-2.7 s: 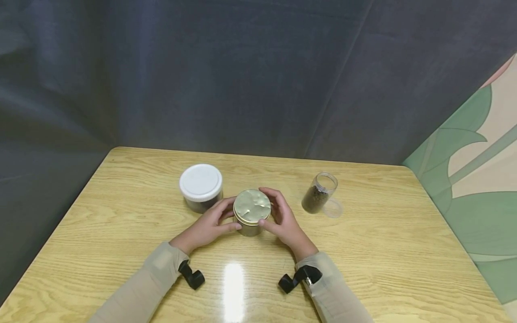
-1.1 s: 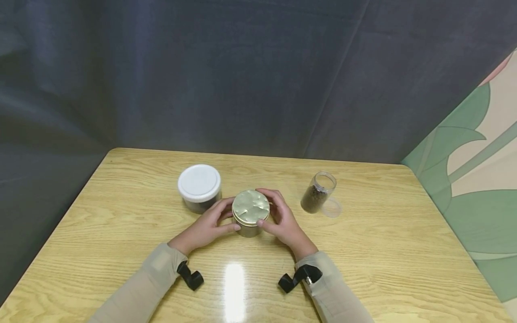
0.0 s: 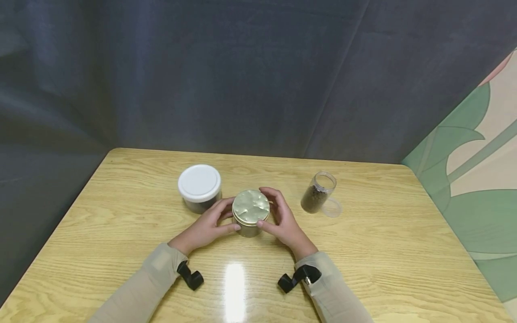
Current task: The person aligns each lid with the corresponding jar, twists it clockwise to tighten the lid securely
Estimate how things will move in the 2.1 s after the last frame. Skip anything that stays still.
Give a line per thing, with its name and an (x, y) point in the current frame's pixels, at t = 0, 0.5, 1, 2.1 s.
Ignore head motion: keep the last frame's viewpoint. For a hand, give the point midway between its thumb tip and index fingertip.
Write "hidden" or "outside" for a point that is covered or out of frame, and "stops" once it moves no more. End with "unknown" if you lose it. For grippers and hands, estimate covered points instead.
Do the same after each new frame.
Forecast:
gold metal lid: (250, 206) (250, 205) (249, 198) (249, 188)
short clear jar of coffee beans: (250, 217) (250, 215) (249, 209) (249, 200)
left hand: (247, 213) (246, 210) (244, 203) (242, 195)
right hand: (264, 204) (263, 204) (263, 198) (266, 190)

